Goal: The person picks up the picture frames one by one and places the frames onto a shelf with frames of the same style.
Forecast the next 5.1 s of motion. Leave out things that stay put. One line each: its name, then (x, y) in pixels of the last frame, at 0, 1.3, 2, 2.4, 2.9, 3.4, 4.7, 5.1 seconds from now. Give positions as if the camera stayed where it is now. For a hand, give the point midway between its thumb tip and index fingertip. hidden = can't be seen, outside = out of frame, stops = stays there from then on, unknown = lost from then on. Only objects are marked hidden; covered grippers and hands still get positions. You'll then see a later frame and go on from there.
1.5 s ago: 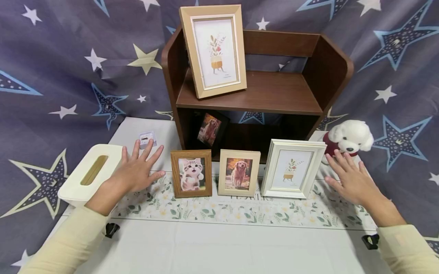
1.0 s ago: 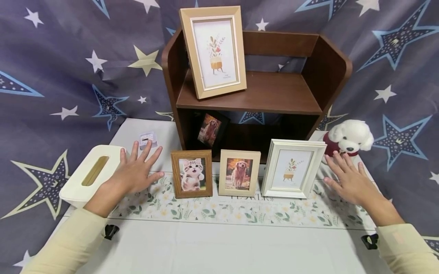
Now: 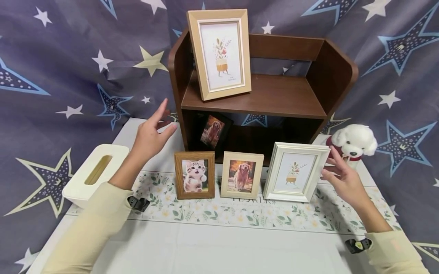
large white picture frame with plant print: (295, 172) (295, 171) (305, 159) (310, 148) (318, 132) (325, 112) (318, 60) (311, 60)
left hand: (168, 113) (177, 91) stops
right hand: (322, 160) (316, 162) (330, 151) (338, 139) (349, 123) (359, 101) (352, 54) (344, 52)

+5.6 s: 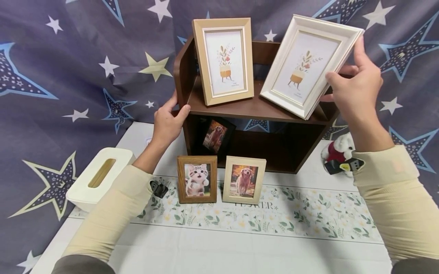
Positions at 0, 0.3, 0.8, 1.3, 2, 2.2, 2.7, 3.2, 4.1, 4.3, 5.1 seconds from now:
right hand: (336, 57) (332, 55) (330, 55) (329, 56) (326, 78) (325, 84) (316, 104) (305, 126) (270, 159) (264, 162) (258, 167)

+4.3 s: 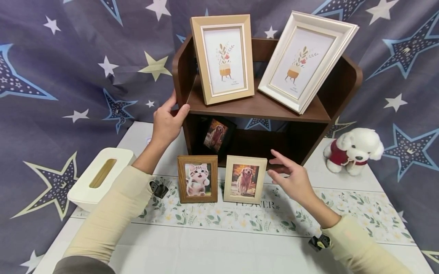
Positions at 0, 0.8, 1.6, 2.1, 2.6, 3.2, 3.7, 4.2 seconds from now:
small beige picture frame with dog photo: (245, 180) (245, 180) (244, 180) (247, 177) (248, 173) (249, 164) (250, 159) (253, 153)
right hand: (265, 161) (259, 166) (259, 168) (261, 166) (263, 162) (264, 154) (265, 149) (268, 144)

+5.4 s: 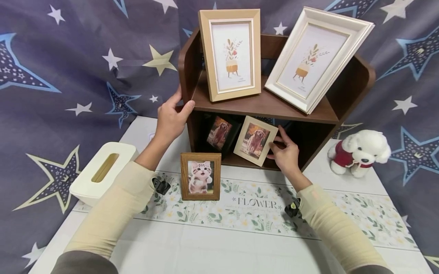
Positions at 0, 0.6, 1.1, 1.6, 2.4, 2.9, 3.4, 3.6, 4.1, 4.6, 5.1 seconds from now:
right hand: (270, 133) (268, 131) (266, 130) (266, 129) (262, 129) (265, 128) (268, 132) (264, 134) (256, 141) (243, 146) (230, 150)

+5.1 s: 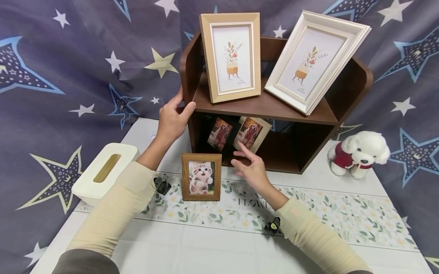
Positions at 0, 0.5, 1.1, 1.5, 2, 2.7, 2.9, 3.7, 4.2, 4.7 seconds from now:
small brown wooden picture frame with kitten photo: (202, 177) (202, 177) (202, 177) (201, 177) (202, 177) (205, 175) (206, 174) (220, 170) (228, 170) (238, 170)
right hand: (230, 151) (221, 156) (215, 160) (215, 161) (215, 160) (218, 158) (220, 158) (234, 155) (243, 155) (254, 157)

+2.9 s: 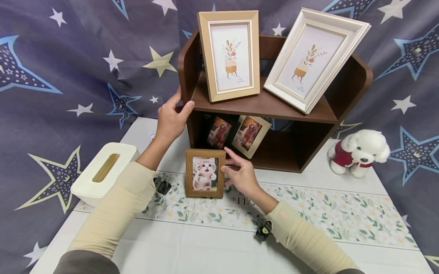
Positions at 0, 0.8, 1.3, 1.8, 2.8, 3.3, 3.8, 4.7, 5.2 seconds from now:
small brown wooden picture frame with kitten photo: (205, 174) (219, 170) (227, 169) (237, 170) (254, 167) (264, 163) (273, 161) (285, 151) (283, 147)
right hand: (219, 157) (233, 154) (243, 154) (253, 156) (272, 155) (282, 153) (290, 152) (302, 148) (299, 144)

